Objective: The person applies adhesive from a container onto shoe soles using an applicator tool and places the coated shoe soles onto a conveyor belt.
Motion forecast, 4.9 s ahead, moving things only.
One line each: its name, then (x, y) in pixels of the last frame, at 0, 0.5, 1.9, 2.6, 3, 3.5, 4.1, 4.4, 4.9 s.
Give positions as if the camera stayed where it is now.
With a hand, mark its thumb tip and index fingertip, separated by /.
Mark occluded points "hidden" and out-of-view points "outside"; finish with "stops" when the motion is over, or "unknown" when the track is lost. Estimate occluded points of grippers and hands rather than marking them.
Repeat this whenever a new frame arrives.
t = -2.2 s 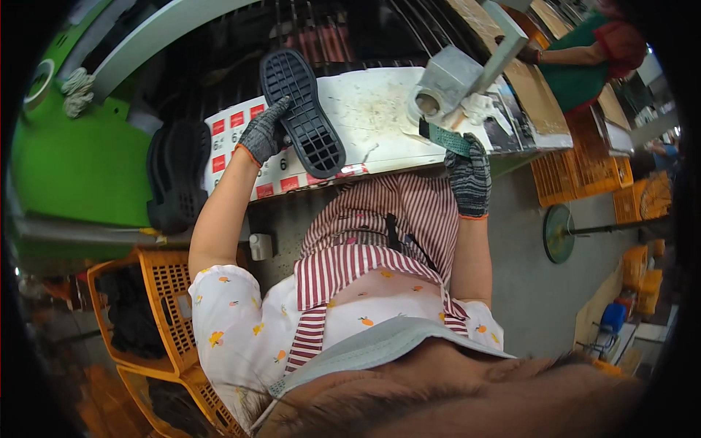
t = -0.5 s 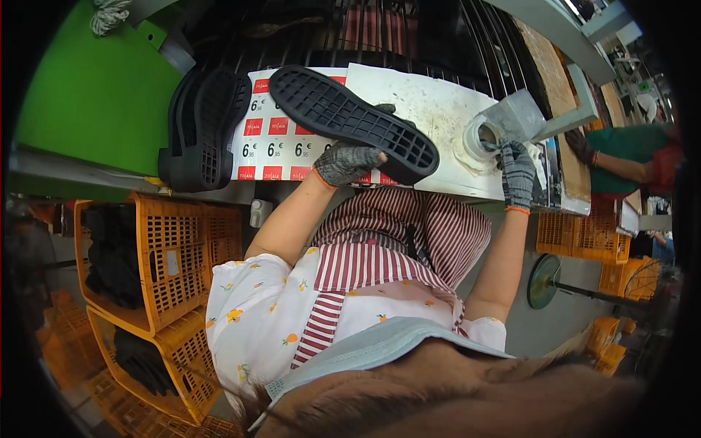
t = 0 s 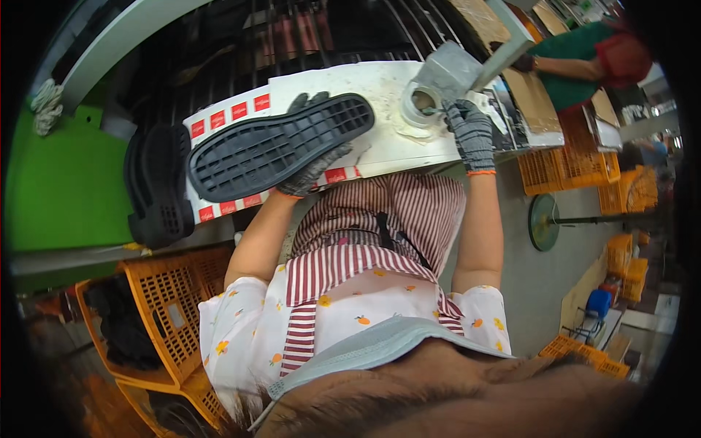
black shoe sole: (283, 146) (289, 147) (321, 166) (320, 183) (327, 184) (325, 183) (324, 174) stops
green applicator brush: (436, 111) (432, 109) (392, 154) (420, 140) (427, 140) (409, 149) (355, 178) (326, 198) (370, 166)
left hand: (350, 151)/(340, 108) (354, 154)/(320, 99) (381, 151)/(379, 119) (353, 199)/(351, 163) (362, 199)/(359, 165) (362, 202)/(358, 169) (338, 203)/(337, 177) (339, 205)/(336, 177) (348, 198)/(347, 167)
right hand: (447, 106)/(450, 108) (438, 105)/(443, 106) (397, 164)/(402, 148) (424, 147)/(429, 136) (429, 145)/(435, 136) (409, 157)/(417, 145) (354, 191)/(360, 177) (330, 213)/(329, 196) (373, 175)/(380, 161)

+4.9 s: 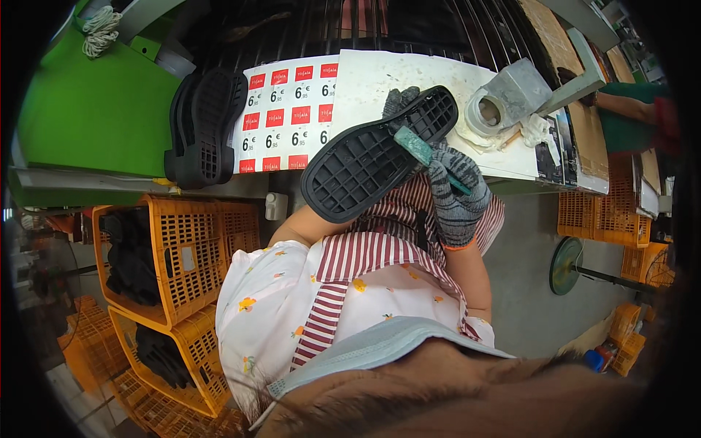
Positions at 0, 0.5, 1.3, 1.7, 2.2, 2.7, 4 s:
black shoe sole: (378, 154) (392, 152) (395, 147) (388, 156) (405, 158) hidden (387, 117)
green applicator brush: (428, 158) (397, 174) (382, 178) (395, 164) (415, 152) (418, 156) (514, 120)
left hand: (398, 185)/(404, 154) (422, 154)/(430, 125) (422, 140)/(437, 117) (426, 138)/(448, 120) (439, 145)/(463, 132) unknown
right hand: (430, 168)/(440, 156) (395, 186)/(405, 171) (387, 191)/(389, 172) (406, 176)/(403, 150) (432, 158)/(424, 137) (436, 159)/(423, 140) (520, 116)/(519, 114)

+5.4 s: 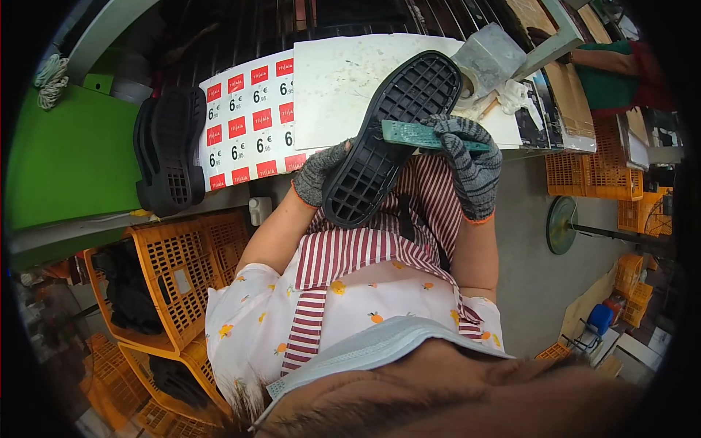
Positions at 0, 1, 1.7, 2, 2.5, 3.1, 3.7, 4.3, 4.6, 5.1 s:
black shoe sole: (391, 136) (397, 144) (396, 146) (395, 141) (391, 116) (384, 94) (388, 112) (376, 146) (385, 149) (390, 133)
green applicator brush: (429, 137) (469, 103) (445, 120) (433, 132) (423, 139) (409, 155) (390, 152) (367, 163) (389, 169) (460, 109)
left hand: (344, 143)/(374, 143) (352, 157)/(383, 151) (353, 159)/(382, 153) (351, 150)/(380, 144) (357, 121)/(382, 120) (359, 92)/(385, 90) (365, 102)/(391, 104) (371, 114)/(396, 117) (360, 111)/(387, 112) (347, 112)/(371, 120)
right hand: (445, 139)/(444, 123) (470, 109)/(479, 100) (450, 127)/(456, 114) (440, 138)/(442, 121) (429, 147)/(430, 129) (416, 166)/(417, 146) (411, 150)/(393, 128) (374, 167)/(356, 157) (402, 173)/(383, 158) (477, 103)/(464, 93)

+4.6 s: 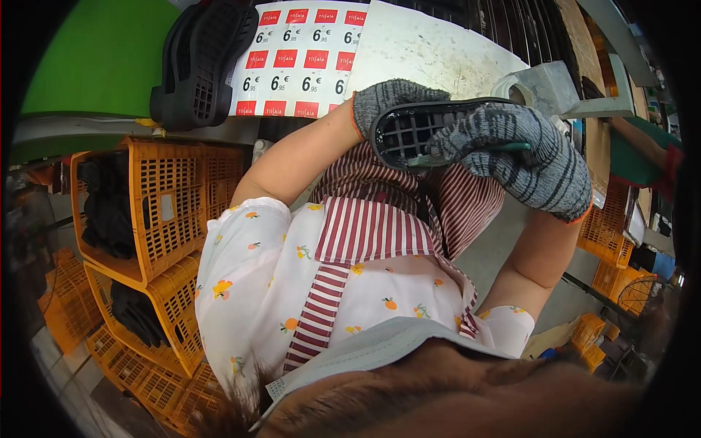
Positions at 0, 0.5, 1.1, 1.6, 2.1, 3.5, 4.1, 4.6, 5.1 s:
black shoe sole: (433, 130) (447, 118) (445, 102) (450, 124) (450, 114) (428, 86) (413, 72) (433, 96) (412, 73)
green applicator brush: (466, 151) (519, 123) (466, 135) (503, 120) (541, 124) (462, 138) (491, 147) (500, 69) (528, 117)
left hand: (421, 87)/(447, 98) (413, 83)/(432, 99) (423, 105)/(440, 107) (423, 129)/(444, 124) (427, 111)/(448, 103) (425, 91)/(423, 66) (405, 72)/(408, 54) (394, 93)/(424, 90) (375, 75)/(407, 77)
right hand: (477, 159)/(465, 139) (536, 124)/(528, 111) (485, 142)/(490, 122) (507, 123)/(513, 112) (547, 130)/(552, 125) (462, 140)/(464, 128) (504, 152)/(505, 139) (493, 96)/(498, 81) (534, 133)/(535, 117)

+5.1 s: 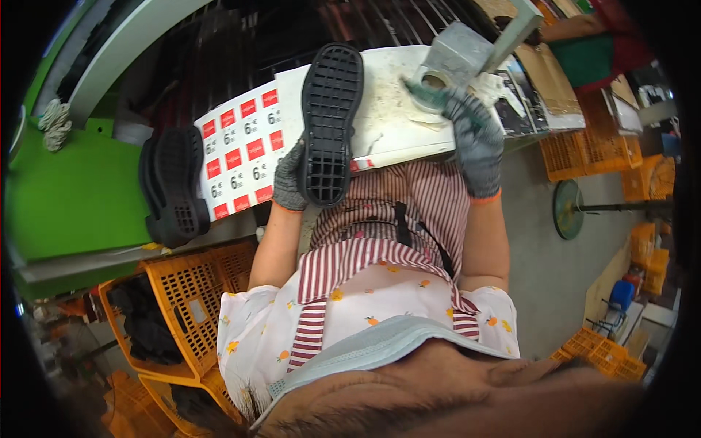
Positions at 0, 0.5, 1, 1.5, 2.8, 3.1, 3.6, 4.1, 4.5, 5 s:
black shoe sole: (330, 123) (342, 126) (351, 128) (351, 130) (357, 129) (345, 124) (326, 117) (309, 109) (307, 106) (213, 51)
green applicator brush: (438, 100) (448, 88) (439, 95) (383, 139) (396, 86) (384, 125) (344, 190) (391, 128) (386, 99) (385, 102)
left hand: (299, 142)/(330, 127) (314, 142)/(340, 126) (316, 141)/(348, 130) (319, 145)/(347, 133) (325, 150)/(349, 128) unknown
right hand: (451, 110)/(445, 95) (455, 84)/(452, 80) (463, 93)/(454, 86) (394, 146)/(381, 129) (410, 111)/(405, 95) (397, 145)/(386, 124) (367, 221)/(351, 203) (409, 140)/(402, 125) (407, 105)/(399, 96) (411, 107)/(402, 98)

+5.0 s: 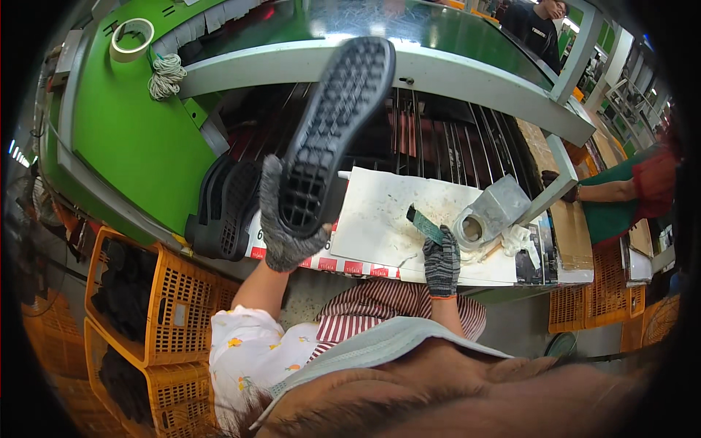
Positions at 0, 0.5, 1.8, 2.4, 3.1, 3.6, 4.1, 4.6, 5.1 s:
black shoe sole: (333, 134) hidden (328, 19) (340, 13) hidden hidden hidden hidden hidden
green applicator brush: (427, 227) (422, 227) (420, 228) (416, 237) (413, 237) (411, 243) (425, 246) (422, 238) (487, 242)
left hand: (333, 222)/(271, 164) (319, 24)/(288, 8) (347, 241)/(336, 221) (352, 20)/(350, 15) (312, 70)/(316, 59) (338, 235)/(323, 214) (341, 246)/(327, 222) (365, 192)/(366, 184) (368, 186)/(381, 183)
right hand: (447, 238)/(442, 228) (441, 237)/(436, 228) (426, 242)/(435, 229) (424, 247)/(426, 237) (424, 249)/(428, 235) (424, 252)/(425, 238) (442, 253)/(435, 243) (425, 248)/(430, 235) (492, 252)/(493, 240)

